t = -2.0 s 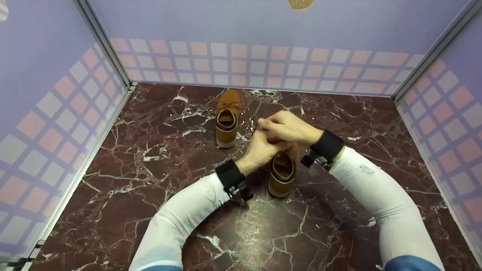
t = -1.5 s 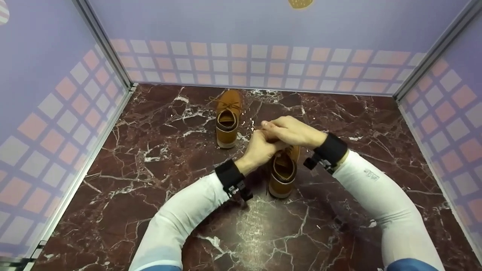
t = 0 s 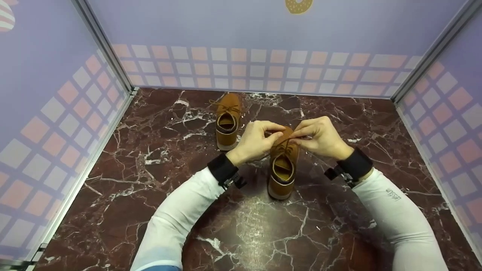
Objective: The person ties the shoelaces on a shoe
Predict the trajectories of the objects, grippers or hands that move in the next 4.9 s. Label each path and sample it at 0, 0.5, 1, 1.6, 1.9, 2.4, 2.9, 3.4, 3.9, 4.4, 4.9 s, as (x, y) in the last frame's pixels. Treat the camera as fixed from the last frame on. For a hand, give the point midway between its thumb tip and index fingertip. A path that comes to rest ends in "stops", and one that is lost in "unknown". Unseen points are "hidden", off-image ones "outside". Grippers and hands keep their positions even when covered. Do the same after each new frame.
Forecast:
brown shoelace: (286, 145) (284, 148) (283, 149) (283, 149) (283, 148) (282, 149) (293, 145) (297, 148) (292, 146) (287, 147) (288, 150)
left hand: (281, 130) (261, 147) (255, 149) (257, 152) (263, 145) (275, 141) (290, 140) (300, 157) (294, 165) (285, 145) (283, 143)
right hand: (287, 137) (287, 139) (288, 139) (287, 141) (288, 140) (288, 141) (288, 140) (288, 139) (286, 140) (284, 139) (287, 158)

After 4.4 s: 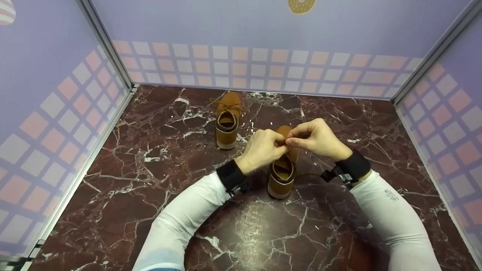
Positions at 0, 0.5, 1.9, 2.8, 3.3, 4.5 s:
right hand: (285, 138) (287, 158) (295, 151) (295, 145) (292, 151) (287, 149)

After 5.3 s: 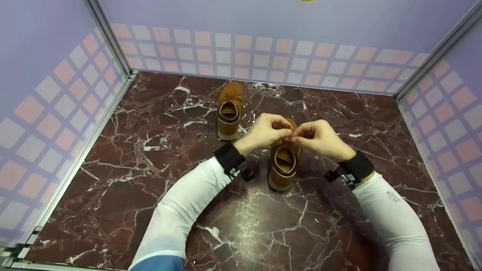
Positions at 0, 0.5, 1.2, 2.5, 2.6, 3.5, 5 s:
left hand: (287, 129) (287, 129) (285, 129) (283, 127) (283, 127) (279, 132) (280, 135)

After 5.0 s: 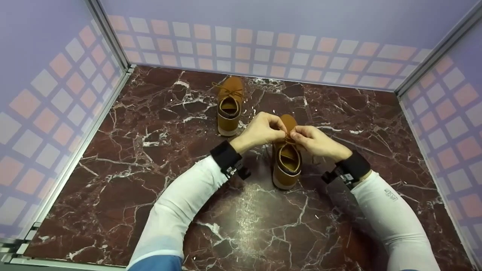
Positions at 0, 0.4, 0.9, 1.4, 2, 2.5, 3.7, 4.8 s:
left hand: (282, 132) (282, 132) (282, 133) (282, 133) (286, 136) (290, 140) (289, 135) (270, 139)
right hand: (289, 136) (289, 138) (292, 137) (294, 142) (294, 138) (291, 137) (292, 137) (314, 142)

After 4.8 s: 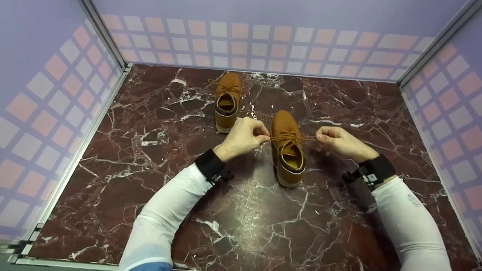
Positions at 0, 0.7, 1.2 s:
left hand: (267, 135) (259, 115) (269, 119)
right hand: (313, 137) (313, 130) (301, 127)

